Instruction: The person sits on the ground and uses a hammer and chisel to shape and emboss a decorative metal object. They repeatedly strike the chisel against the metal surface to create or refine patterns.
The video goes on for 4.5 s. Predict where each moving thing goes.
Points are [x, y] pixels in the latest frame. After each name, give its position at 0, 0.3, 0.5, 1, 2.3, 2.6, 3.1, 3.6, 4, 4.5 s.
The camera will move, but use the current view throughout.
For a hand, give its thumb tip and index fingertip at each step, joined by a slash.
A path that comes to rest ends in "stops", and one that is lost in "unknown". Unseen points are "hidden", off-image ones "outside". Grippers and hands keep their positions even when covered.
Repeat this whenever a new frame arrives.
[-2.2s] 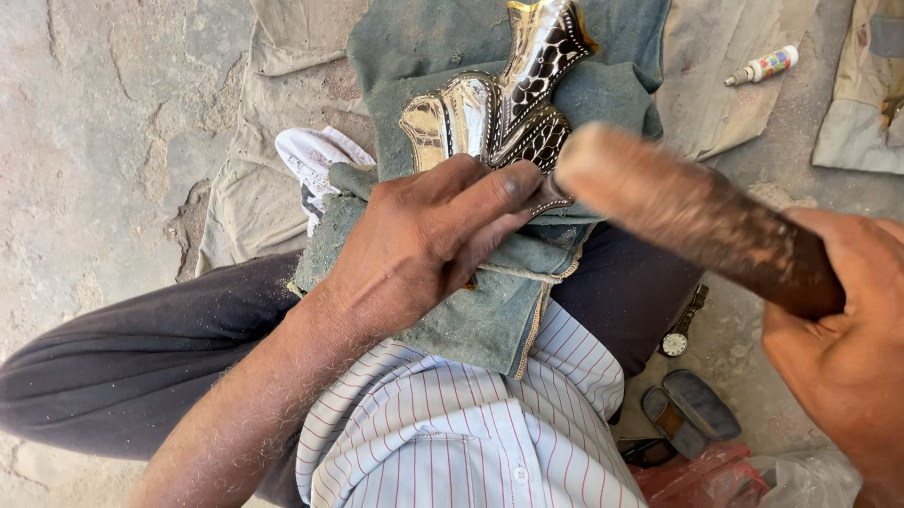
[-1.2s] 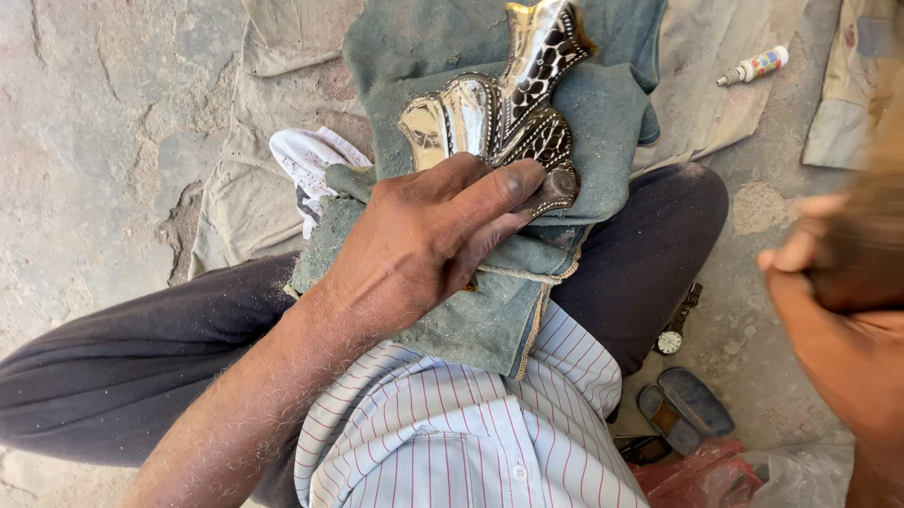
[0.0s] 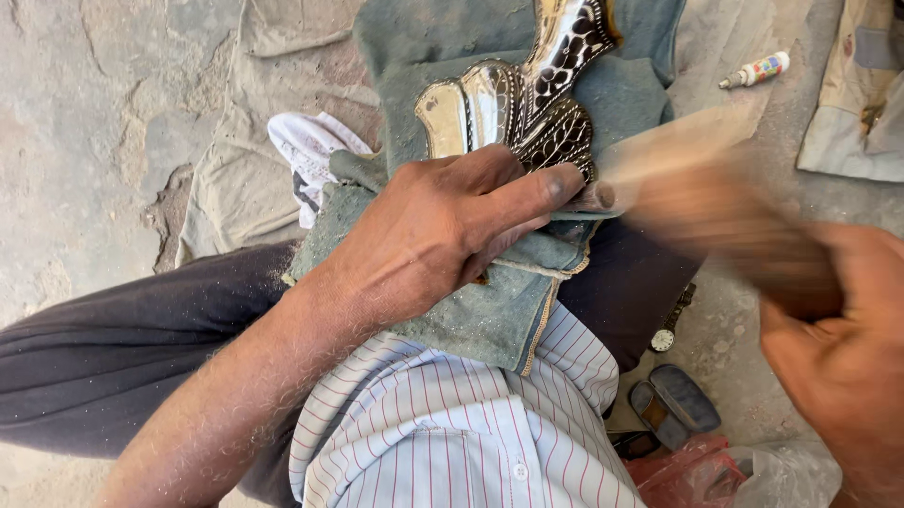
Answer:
wooden mallet stick: [734, 226] [800, 222] [790, 229] [708, 254] [854, 180] [706, 221] [716, 215] [696, 246] [803, 228] [738, 254]
small metal chisel: [579, 199] [564, 215] [560, 222] [557, 224] [543, 196] [544, 198] [544, 199] [529, 225] [590, 203] [624, 216]
left hand: [529, 229]/[575, 177] [527, 236]/[569, 187] [528, 243]/[564, 200] [527, 245]/[561, 205] [519, 229]/[536, 181] [519, 225]/[534, 180] [515, 233]/[531, 186] [497, 247]/[526, 206] [567, 225]/[599, 179] [536, 219]/[617, 185]
right hand: [743, 270]/[777, 239] [744, 275]/[770, 242] [730, 284]/[752, 256] [734, 273]/[755, 246] [750, 261]/[778, 219] [738, 260]/[761, 221] [754, 271]/[768, 238] [726, 278]/[750, 262] [717, 302]/[755, 253] [696, 340]/[732, 306]

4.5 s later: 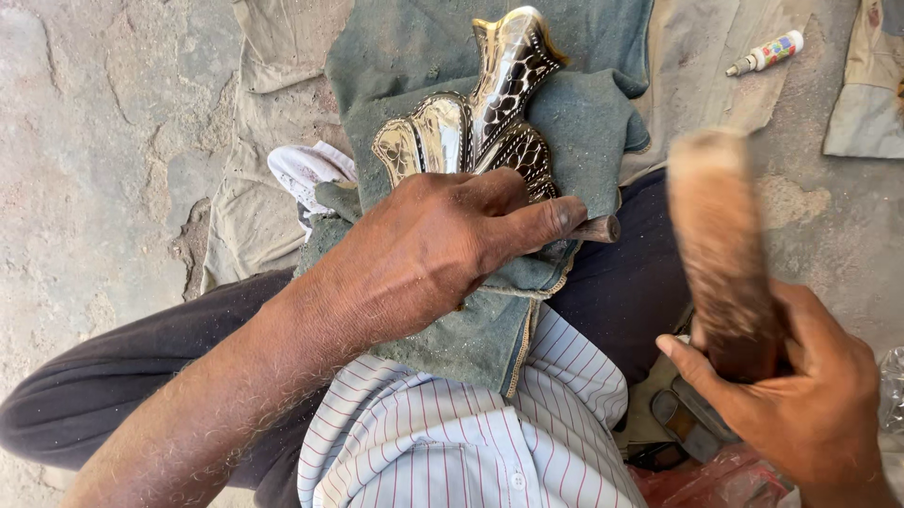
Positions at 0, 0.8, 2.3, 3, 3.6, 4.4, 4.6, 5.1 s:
wooden mallet stick: [725, 261] [707, 281] [709, 276] [774, 256] [732, 260] [843, 300] [846, 330] [848, 309]
small metal chisel: [586, 230] [590, 228] [575, 231] [571, 226] [578, 225] [575, 221] stops
left hand: [500, 235]/[578, 199] [505, 232]/[575, 200] [495, 251]/[571, 203] [510, 238]/[566, 205] [512, 232]/[573, 196] [511, 237]/[568, 197] [531, 233]/[566, 200] [512, 227]/[571, 193]
right hand: [683, 351]/[719, 315] [687, 352]/[731, 329] [683, 332]/[727, 306] [686, 333]/[725, 305] [713, 333]/[745, 320] [741, 329]/[775, 304] [729, 322]/[761, 296] [724, 324]/[750, 318]

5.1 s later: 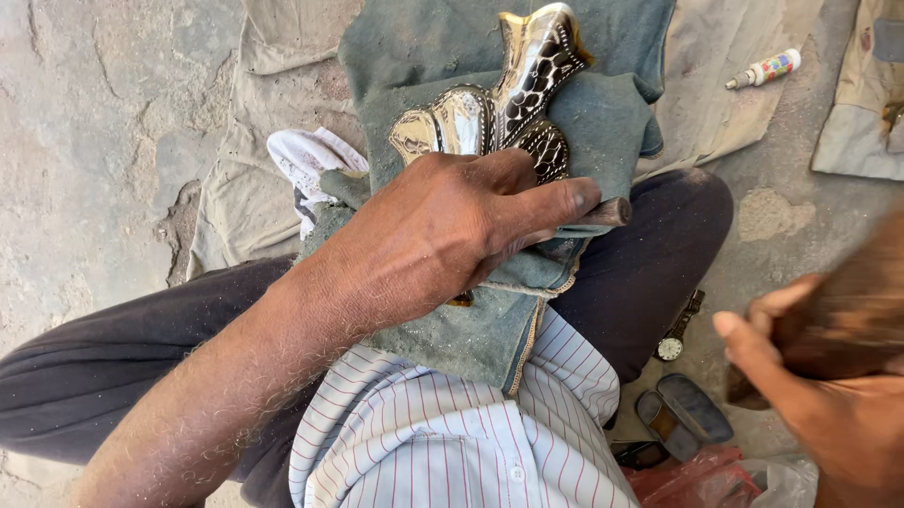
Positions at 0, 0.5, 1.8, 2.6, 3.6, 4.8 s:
wooden mallet stick: [847, 313] [753, 250] [803, 263] [795, 255] [822, 282] [719, 274]
small metal chisel: [593, 214] [582, 215] [585, 239] [569, 216] [586, 228] [552, 298]
left hand: [528, 223]/[589, 190] [534, 228]/[584, 195] [552, 254]/[577, 215] [518, 227]/[565, 188] [508, 227]/[577, 198] [485, 274]/[543, 266]
right hand: [725, 326]/[751, 320] [725, 333]/[756, 321] [699, 338]/[720, 310] [687, 346]/[728, 317] [692, 343]/[729, 332] [661, 336]/[687, 324]

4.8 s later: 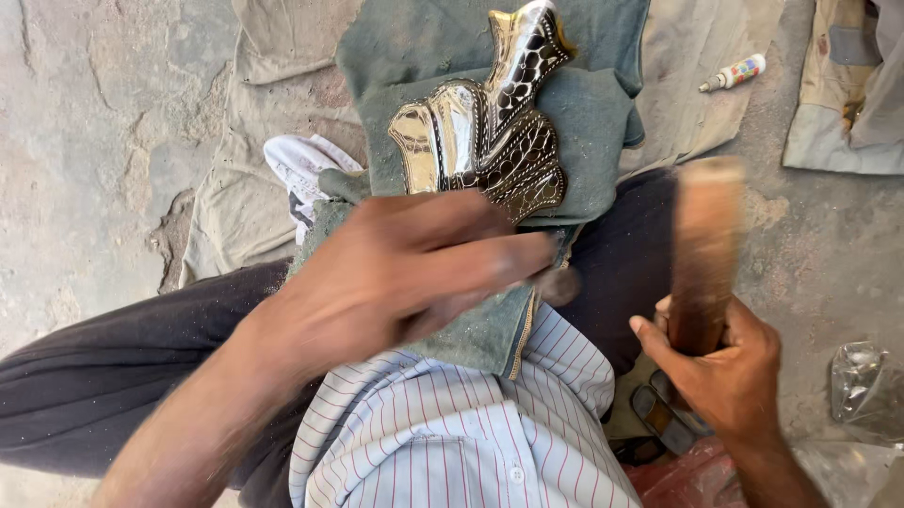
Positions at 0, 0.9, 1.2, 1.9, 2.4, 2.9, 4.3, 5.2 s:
wooden mallet stick: [703, 268] [653, 291] [735, 257] [807, 169] [771, 149] [761, 159] [873, 147] [742, 181]
small metal chisel: [544, 282] [498, 169] [579, 140] [605, 118] [609, 119] [621, 121] [617, 126] [632, 128]
left hand: [480, 260]/[535, 251] [506, 213]/[502, 156] [564, 192]/[582, 115] [582, 162]/[609, 85] [588, 158]/[620, 90] [593, 156]/[625, 103] [588, 163]/[619, 103] [587, 166]/[616, 109]
right hand: [650, 329]/[674, 317] [611, 313]/[624, 301] [669, 328]/[698, 272] [789, 250]/[813, 221] [790, 244]/[791, 211] [792, 231]/[795, 181] [767, 228]/[786, 172] [763, 254]/[776, 219]

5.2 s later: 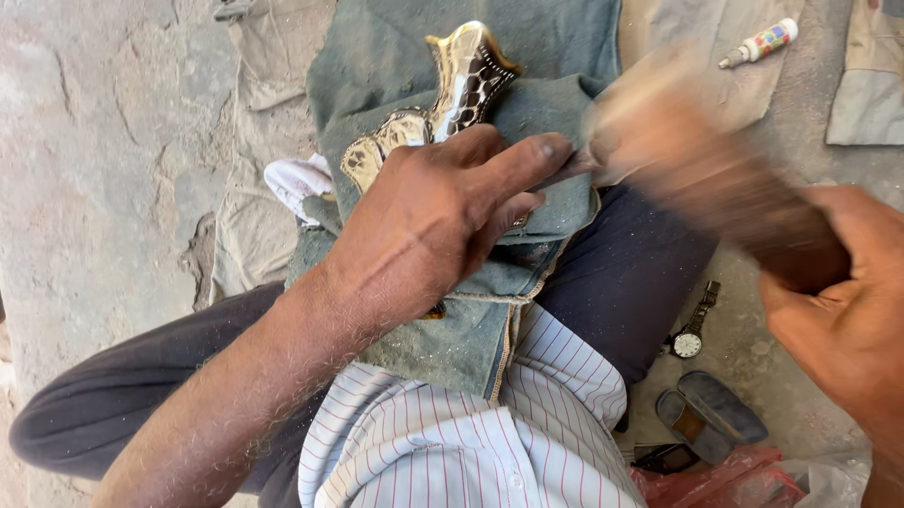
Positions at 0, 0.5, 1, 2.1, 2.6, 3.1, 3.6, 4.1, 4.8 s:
wooden mallet stick: [727, 190] [844, 151] [714, 206] [824, 226] [845, 283] [825, 233] [791, 241] [710, 263] [736, 233]
small metal chisel: [572, 167] [567, 181] [563, 176] [598, 202] [608, 199] [600, 203] [591, 219] [602, 228] [595, 205]
left hand: [533, 208]/[554, 149] [533, 214]/[555, 164] [531, 211]/[553, 157] [524, 219]/[594, 181] [538, 210]/[604, 177] [541, 203]/[604, 179] [545, 219]/[605, 191] [546, 212]/[607, 194] [527, 216]/[590, 185]
right hand: [758, 266]/[768, 229] [741, 243]/[754, 211] [745, 252]/[762, 225] [739, 295]/[764, 272] [735, 288]/[757, 273] [723, 295]/[738, 278] [697, 295]/[721, 270] [709, 299]/[731, 285] [736, 293]/[756, 263]

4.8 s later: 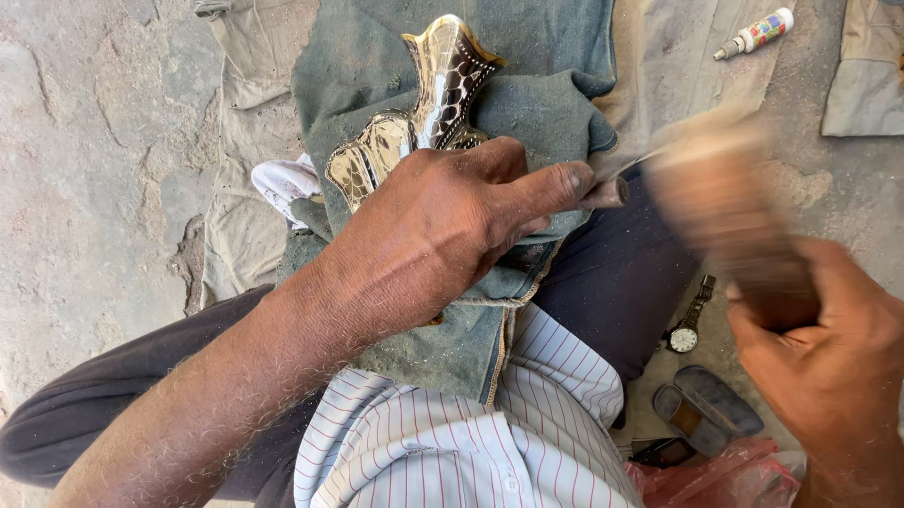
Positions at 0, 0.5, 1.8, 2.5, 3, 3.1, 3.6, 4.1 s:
wooden mallet stick: [737, 226] [786, 207] [712, 234] [836, 225] [762, 188] [749, 193] [773, 165] [738, 194]
small metal chisel: [593, 196] [592, 198] [605, 201] [593, 200] [552, 171] [567, 174] [564, 175] [571, 177]
left hand: [522, 207]/[589, 175] [526, 204]/[591, 176] [537, 206]/[610, 179] [528, 209]/[602, 179] [535, 210]/[555, 152] [536, 214]/[560, 152] [535, 213]/[556, 158] [534, 213]/[558, 160]
right hand: [735, 287]/[757, 256] [715, 285]/[736, 248] [713, 284]/[737, 255] [724, 277]/[746, 253] [746, 268]/[778, 230] [751, 267]/[785, 225] [755, 260]/[776, 230] [748, 256]/[765, 219]

